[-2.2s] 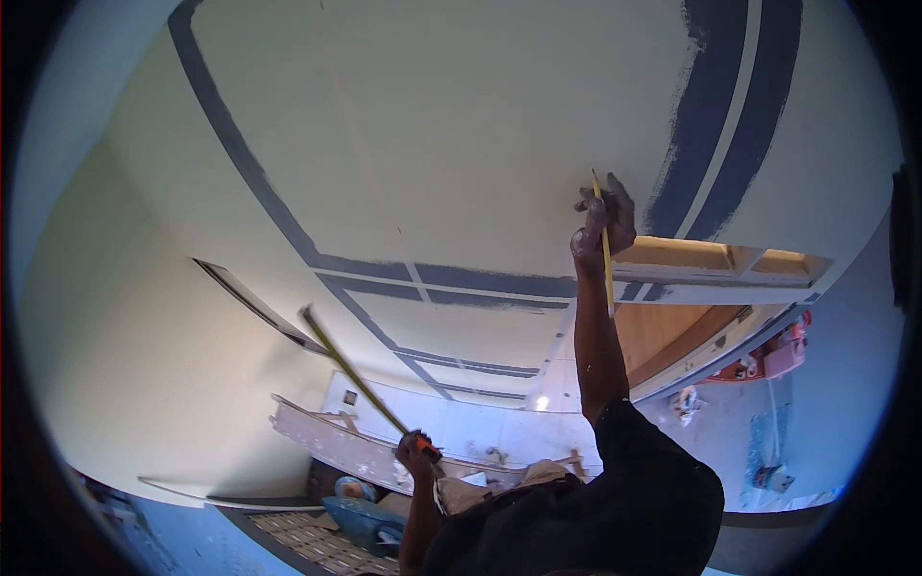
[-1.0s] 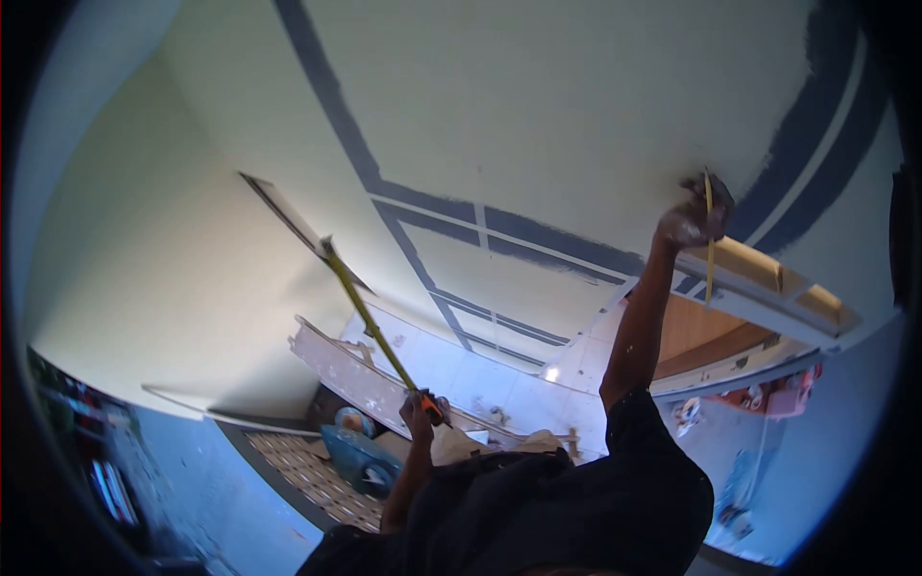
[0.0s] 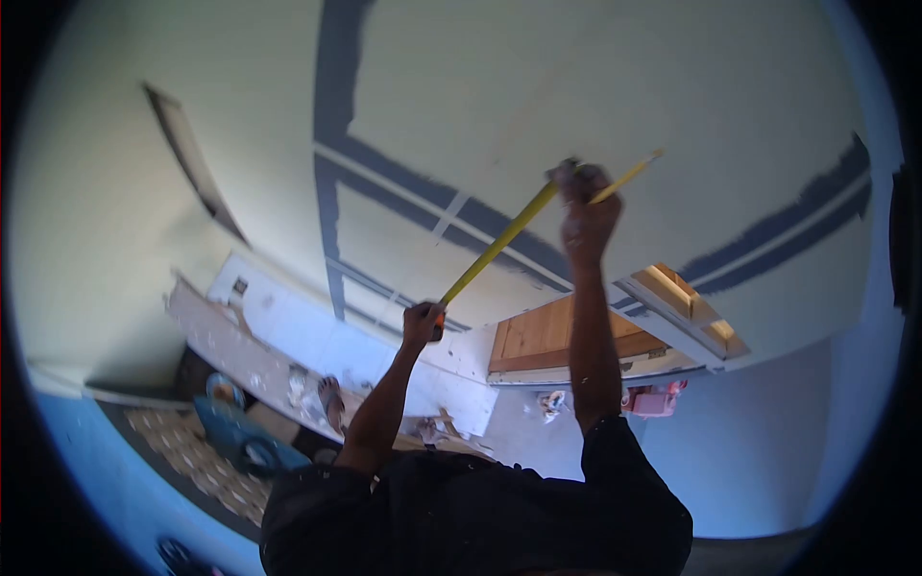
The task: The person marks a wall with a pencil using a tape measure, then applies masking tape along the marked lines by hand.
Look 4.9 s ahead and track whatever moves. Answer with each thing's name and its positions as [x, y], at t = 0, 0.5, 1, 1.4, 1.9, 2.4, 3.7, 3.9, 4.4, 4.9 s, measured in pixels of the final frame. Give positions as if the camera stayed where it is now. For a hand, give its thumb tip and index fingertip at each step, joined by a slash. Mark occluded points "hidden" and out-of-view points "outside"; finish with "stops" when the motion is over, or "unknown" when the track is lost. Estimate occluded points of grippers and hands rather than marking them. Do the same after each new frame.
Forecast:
orange and black tape measure with yellow blade: [436, 324] [432, 264] [430, 255] [428, 257] [431, 257] [431, 255] [436, 248] [438, 251] [330, 357] [272, 388]
yellow pencil: [624, 179] [637, 92] [626, 75] [619, 74] [622, 74] [619, 74] [610, 85] [613, 87] [567, 165] [547, 160]
left hand: [440, 305]/[441, 312] [457, 238]/[454, 257] [458, 232]/[456, 252] [457, 231]/[456, 253] [457, 231]/[457, 252] [456, 232]/[456, 252] [458, 231]/[455, 249] [457, 237]/[455, 250] [325, 334]/[333, 343] [256, 365]/[268, 373]
right hand: [562, 170]/[564, 176] [579, 99]/[584, 85] [572, 88]/[582, 79] [566, 87]/[577, 79] [569, 91]/[579, 81] [569, 93]/[579, 81] [579, 100]/[583, 101] [587, 104]/[592, 107] [590, 135]/[586, 112] [563, 115]/[570, 106]

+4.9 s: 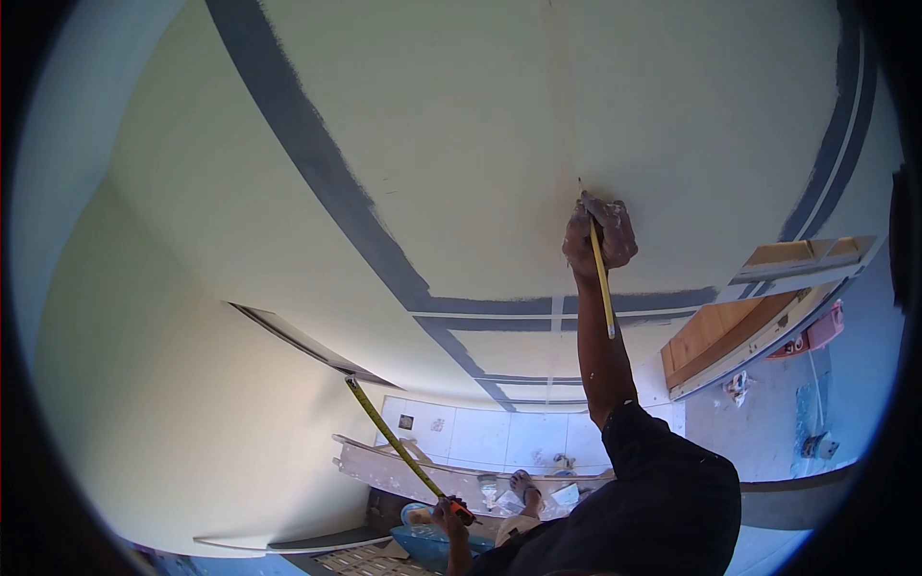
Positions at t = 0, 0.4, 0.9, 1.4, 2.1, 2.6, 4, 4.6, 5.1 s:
orange and black tape measure with yellow blade: [461, 511] [461, 500] [458, 503] [472, 487] [502, 490] [566, 488] [751, 363] [724, 374] [742, 362]
yellow pencil: [599, 262] [595, 264] [607, 261] [564, 448] [632, 497] [669, 485] [823, 276] [824, 283] [839, 254]
left hand: [440, 498]/[454, 500] [445, 487]/[458, 489] [442, 489]/[455, 493] [462, 471]/[474, 477] [513, 475]/[509, 484] [577, 468]/[574, 477] [740, 331]/[739, 334] [714, 337]/[714, 342] [729, 326]/[728, 330]
right hand: [590, 207]/[590, 195] [589, 207]/[588, 195] [602, 207]/[602, 196] [560, 430]/[574, 427] [640, 497]/[646, 498] [663, 490]/[664, 494] [824, 235]/[823, 235] [824, 230]/[821, 232] [837, 212]/[835, 214]

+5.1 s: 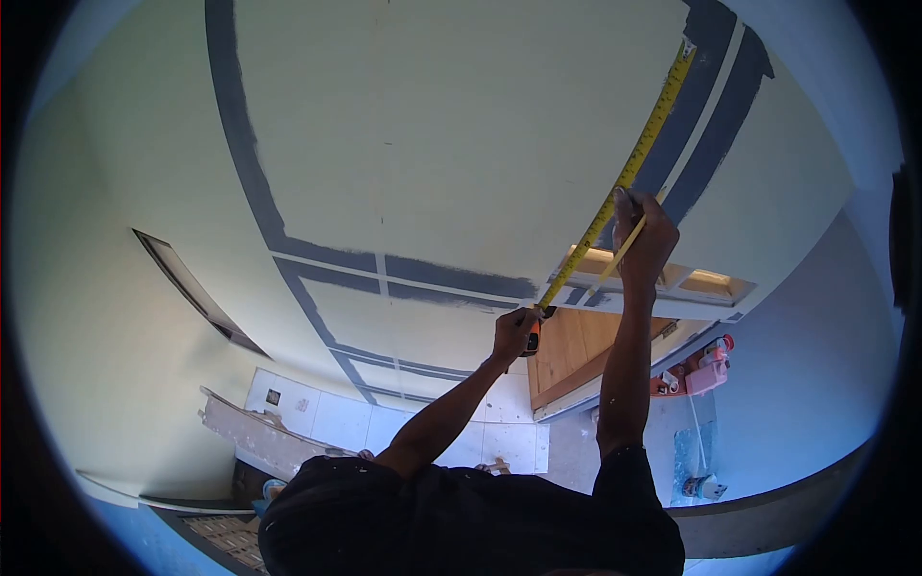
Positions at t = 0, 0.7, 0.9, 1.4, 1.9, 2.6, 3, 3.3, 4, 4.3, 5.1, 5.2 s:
orange and black tape measure with yellow blade: [532, 336] [508, 354] [512, 353] [530, 341] [437, 345] [318, 267] [301, 234] [293, 220] [299, 222] [296, 223] stops
yellow pencil: [631, 238] [612, 256] [617, 255] [628, 244] [501, 246] [437, 277] [442, 298] [444, 319] [444, 342] [445, 347] [474, 382] [474, 385]
left hand: [537, 313]/[539, 319] [520, 325]/[523, 334] [524, 324]/[526, 331] [538, 314]/[541, 318] [430, 323]/[439, 324] [306, 241]/[318, 247] [290, 204]/[303, 212] [280, 188]/[292, 201] [288, 189]/[297, 199] [284, 189]/[296, 201] [279, 187]/[290, 205] [276, 185]/[288, 204]
right hand: [625, 196]/[630, 201] [600, 211]/[603, 218] [602, 209]/[606, 216] [623, 194]/[625, 202] [476, 198]/[483, 198] [414, 236]/[424, 241] [422, 269]/[431, 273] [425, 293]/[436, 301] [431, 312]/[441, 320] [435, 317]/[444, 323] [463, 355]/[469, 362] [462, 358]/[469, 364]

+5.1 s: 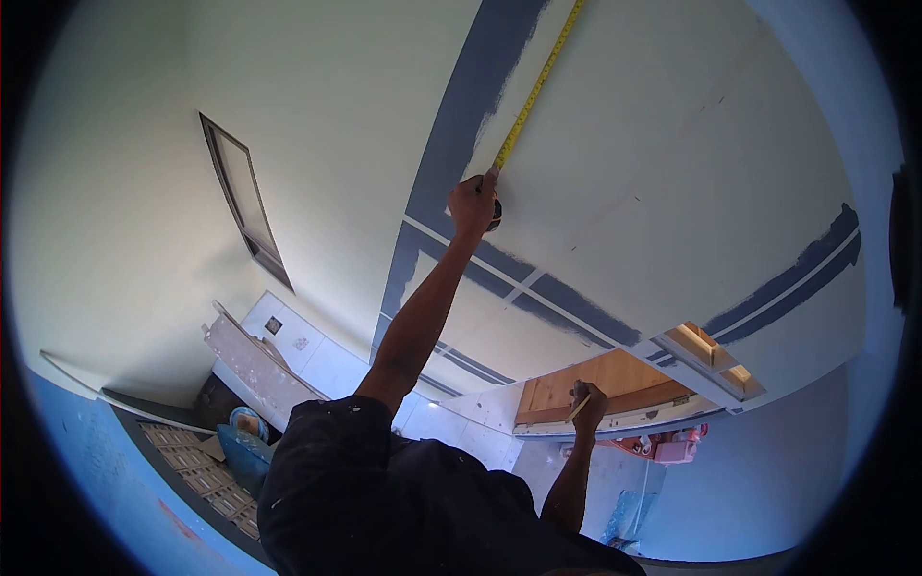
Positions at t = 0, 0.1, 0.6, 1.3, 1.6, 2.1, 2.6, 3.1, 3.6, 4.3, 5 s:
orange and black tape measure with yellow blade: [490, 210] [491, 211] [491, 209] [491, 208] [491, 206] [490, 208] [560, 357] [655, 394] [689, 389] [692, 398] [723, 378]
yellow pencil: [579, 408] [578, 410] [574, 411] [598, 392] [616, 322] [629, 116] [649, 410] [684, 478] [702, 472] [702, 465] [740, 443]
left hand: [493, 170]/[490, 192] [495, 168]/[489, 190] [493, 169]/[488, 189] [493, 170]/[491, 189] [491, 171]/[491, 189] [492, 178]/[489, 188] [568, 335]/[568, 339] [670, 374]/[662, 382] [704, 371]/[696, 374] [706, 383]/[698, 388] [737, 362]/[728, 369]
right hand: [579, 382]/[577, 388] [578, 384]/[576, 390] [573, 387]/[570, 395] [598, 356]/[594, 347] [603, 265]/[608, 246] [571, 81]/[569, 61] [639, 371]/[653, 363] [697, 449]/[695, 441] [714, 451]/[713, 444] [710, 445]/[710, 439] [749, 423]/[751, 415]

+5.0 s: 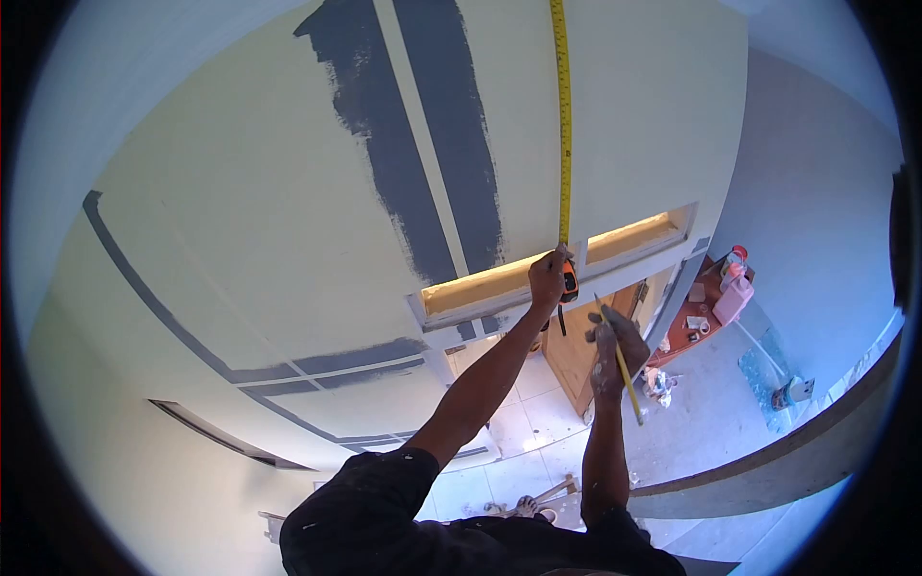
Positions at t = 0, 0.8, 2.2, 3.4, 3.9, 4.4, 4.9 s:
orange and black tape measure with yellow blade: [568, 278] [573, 275] [570, 271] [569, 264] [528, 391] [419, 384] [392, 332]
yellow pencil: [621, 361] [587, 239] [567, 237] [601, 281] [595, 436] [558, 466] [495, 447]
left hand: [562, 247]/[570, 259] [562, 238]/[563, 250] [557, 246]/[558, 257] [565, 246]/[567, 256] [524, 367]/[535, 373] [405, 362]/[417, 369] [373, 300]/[388, 309]
right hand: [604, 325]/[607, 306] [576, 195]/[575, 188] [566, 198]/[567, 192] [597, 248]/[594, 238] [591, 403]/[585, 395] [550, 441]/[544, 436] [476, 413]/[476, 404]

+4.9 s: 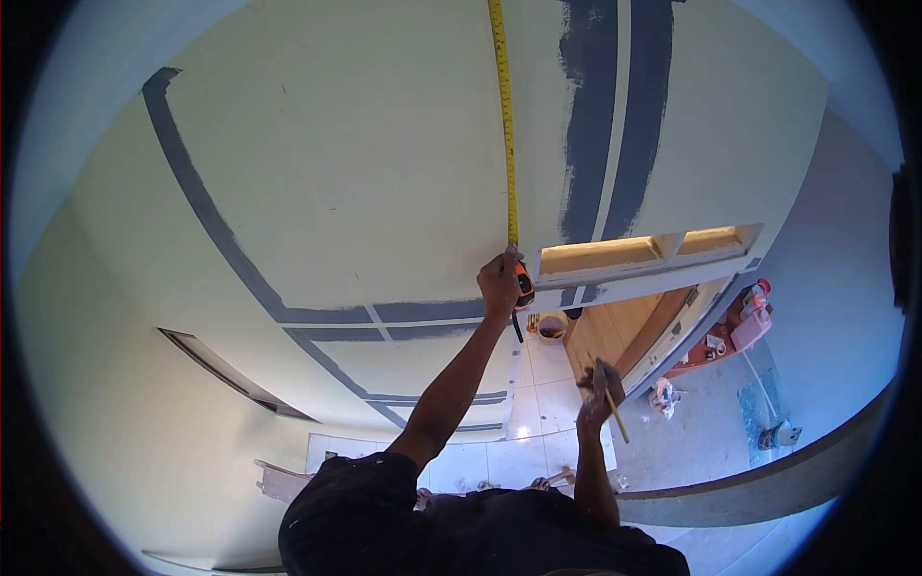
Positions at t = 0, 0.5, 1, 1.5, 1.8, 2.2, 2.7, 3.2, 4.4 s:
orange and black tape measure with yellow blade: [521, 284] [514, 267] [529, 286] [527, 287] [528, 286] [526, 285] [523, 287] [491, 381] [579, 424]
yellow pencil: [612, 406] [535, 276] [518, 260] [513, 257] [514, 255] [513, 252] [503, 252] [536, 458] hidden
left hand: [512, 248]/[518, 260] [519, 256]/[516, 261] [509, 253]/[510, 259] [504, 254]/[506, 260] [503, 254]/[506, 260] [502, 256]/[506, 261] [504, 260]/[511, 266] [484, 357]/[495, 364] [580, 405]/[582, 414]
right hand: [602, 371]/[598, 363] [524, 235]/[524, 226] [510, 220]/[513, 210] [505, 215]/[510, 205] [505, 214]/[510, 202] [503, 212]/[507, 200] [499, 217]/[502, 204] [529, 438]/[531, 426] [627, 491]/[630, 490]

